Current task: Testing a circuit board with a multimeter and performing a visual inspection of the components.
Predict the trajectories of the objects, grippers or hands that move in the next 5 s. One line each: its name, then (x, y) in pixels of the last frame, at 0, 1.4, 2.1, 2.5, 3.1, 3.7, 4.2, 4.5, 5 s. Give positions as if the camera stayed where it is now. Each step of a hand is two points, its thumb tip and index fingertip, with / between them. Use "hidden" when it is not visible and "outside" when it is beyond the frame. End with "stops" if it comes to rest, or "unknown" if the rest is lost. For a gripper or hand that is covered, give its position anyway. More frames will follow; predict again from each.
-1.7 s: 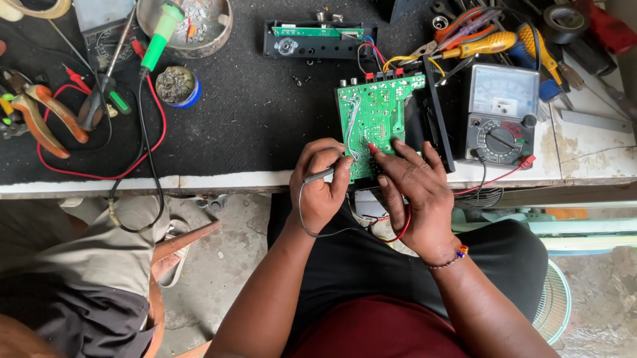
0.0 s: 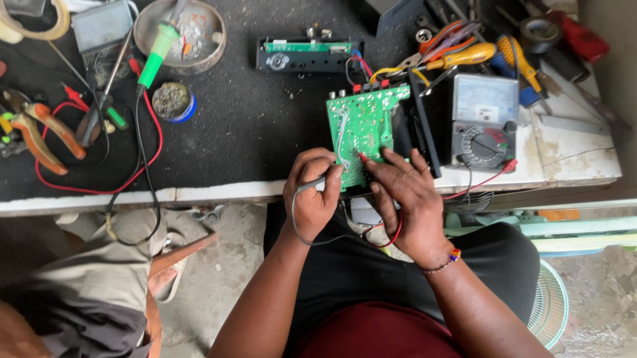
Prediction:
green amplifier circuit board: (363, 131) (363, 131) (363, 135) (363, 138) (370, 139) (381, 135) (383, 142) (383, 133) (384, 135)
black multimeter probe: (316, 182) (315, 181) (315, 180) (299, 175) (310, 162) (310, 176) (309, 183) (311, 177) (312, 176)
red multimeter probe: (364, 159) hidden (410, 122) (410, 122) (416, 123) (429, 133) (435, 145) (433, 135) (433, 133)
left hand: (340, 165)/(334, 169) (339, 164)/(335, 168) (340, 163)/(333, 168) (324, 159)/(325, 162) (339, 137)/(337, 128) (345, 151)/(342, 140) (347, 160)/(342, 150) (347, 152)/(343, 142) (347, 149)/(343, 138)

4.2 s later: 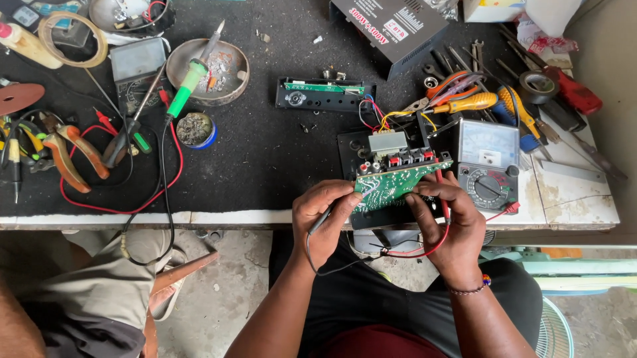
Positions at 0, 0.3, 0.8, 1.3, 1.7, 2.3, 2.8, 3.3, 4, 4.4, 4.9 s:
green amplifier circuit board: (393, 183) (394, 175) (394, 176) (383, 176) stops
black multimeter probe: (322, 218) (325, 212) (325, 212) (324, 199) (323, 196) (322, 187) (303, 164) (316, 160) stops
red multimeter probe: (442, 189) (440, 181) (440, 179) (434, 175) (429, 175) (442, 175) (447, 179) (424, 185) (418, 189) (411, 191) (413, 193)
left hand: (359, 199)/(355, 189) (359, 191)/(356, 181) (360, 189)/(357, 178) (356, 176)/(352, 165) (355, 174)/(351, 166) (345, 179)/(334, 158) (320, 154)/(326, 139) (335, 151)/(343, 143) stops
right hand: (408, 199)/(421, 195) (408, 195)/(420, 192) (408, 196)/(420, 192) (407, 193)/(415, 191) (406, 192)/(412, 189) (410, 192)/(418, 186) (433, 201)/(426, 187) (427, 216)/(428, 191) (426, 217)/(423, 191) (420, 218)/(417, 195) (420, 219)/(420, 201)

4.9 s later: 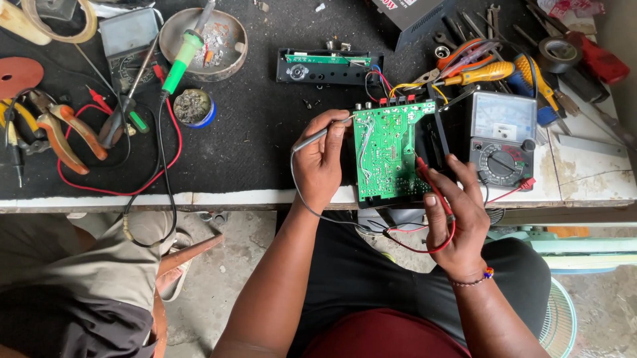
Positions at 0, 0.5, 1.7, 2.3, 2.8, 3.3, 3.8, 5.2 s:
red multimeter probe: (423, 167) (401, 183) (381, 193) stops
right hand: (431, 195)/(431, 175) (404, 215)/(401, 193) (393, 220)/(388, 204) stops

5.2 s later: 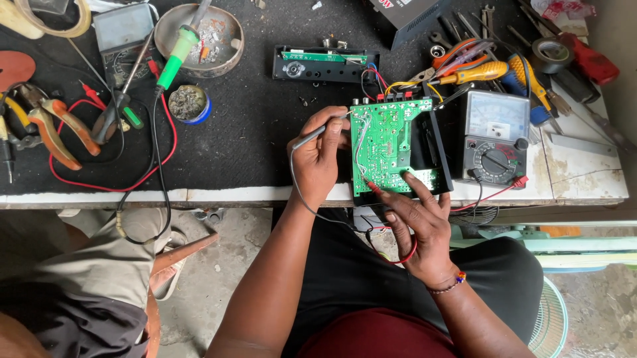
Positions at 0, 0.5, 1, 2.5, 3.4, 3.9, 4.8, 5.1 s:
red multimeter probe: (374, 188) (374, 187) (376, 186) (378, 186) (383, 186) (406, 180) (428, 166) (419, 163)
left hand: (335, 121)/(344, 111) (336, 120)/(344, 110) (336, 119)/(344, 110) (335, 122)/(344, 112) (337, 121)/(346, 111) (326, 121)/(334, 102) (351, 134)/(342, 121) (352, 133)/(342, 120)
right hand: (388, 214)/(381, 199) (387, 214)/(381, 198) (390, 213)/(384, 198) (392, 211)/(385, 196) (395, 213)/(389, 197) (406, 211)/(399, 195) (394, 196)/(412, 175) (396, 194)/(406, 179)

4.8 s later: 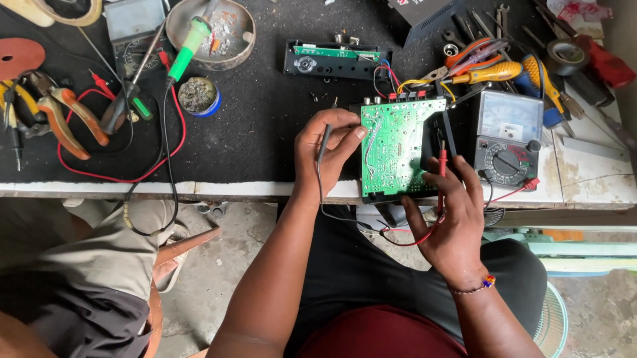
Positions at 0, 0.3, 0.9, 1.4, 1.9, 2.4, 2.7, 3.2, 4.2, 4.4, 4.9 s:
green amplifier circuit board: (395, 145) (395, 147) (394, 146) (393, 145) (395, 142) (389, 146) (381, 142) (355, 155) (367, 160) (370, 160) (402, 145)
black multimeter probe: (325, 137) (327, 138) (325, 139) (324, 140) (326, 138) (317, 137) (310, 127) (289, 125) (290, 138) (295, 137) (322, 119)
red multimeter probe: (442, 166) (433, 162) (430, 160) (430, 157) (433, 153) (430, 162) (429, 161) (403, 167) (409, 170) (416, 169) (452, 195)
left hand: (364, 131)/(355, 118) (365, 130)/(356, 117) (362, 126)/(354, 114) (360, 125)/(353, 114) (362, 127)/(354, 113) (352, 128)/(343, 111) (339, 123)/(331, 102) (313, 136)/(302, 104) (323, 145)/(308, 118) (328, 137)/(316, 114) (357, 113)/(351, 91)
right hand: (405, 195)/(426, 175) (408, 193)/(419, 178) (406, 191)/(418, 178) (412, 191)/(418, 177) (423, 189)/(424, 174) (424, 191)/(423, 184) (418, 192)/(416, 185) (400, 193)/(395, 188) (400, 215)/(402, 197) (416, 201)/(408, 193) (433, 202)/(436, 189)

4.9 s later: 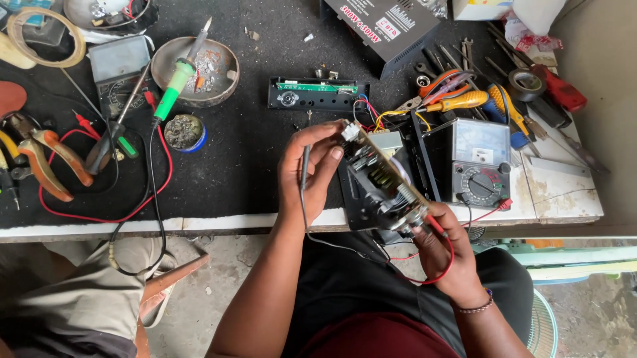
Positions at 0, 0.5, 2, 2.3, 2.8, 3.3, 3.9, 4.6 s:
green amplifier circuit board: (383, 179) (400, 163) (401, 165) (396, 167) (401, 172) (403, 172) (405, 164) (412, 166)
black multimeter probe: (306, 160) (323, 135) (370, 114) (363, 115) (374, 114) (377, 118) (370, 119) (377, 128)
red multimeter probe: (433, 223) (434, 210) (483, 182) (485, 183) (479, 178) (475, 176) (485, 198) (494, 175)
left hand: (339, 153)/(332, 133) (358, 135)/(351, 111) (391, 118)/(398, 104) (387, 120)/(393, 106) (398, 124)/(403, 111) (402, 127)/(408, 109) (393, 127)/(403, 107) (399, 132)/(414, 108)
right hand: (416, 230)/(418, 217) (417, 214)/(418, 193) (430, 216)/(449, 201) (426, 220)/(450, 201) (427, 212)/(449, 190) (449, 189)/(453, 186) (469, 190)/(466, 185) (411, 209)/(453, 187)

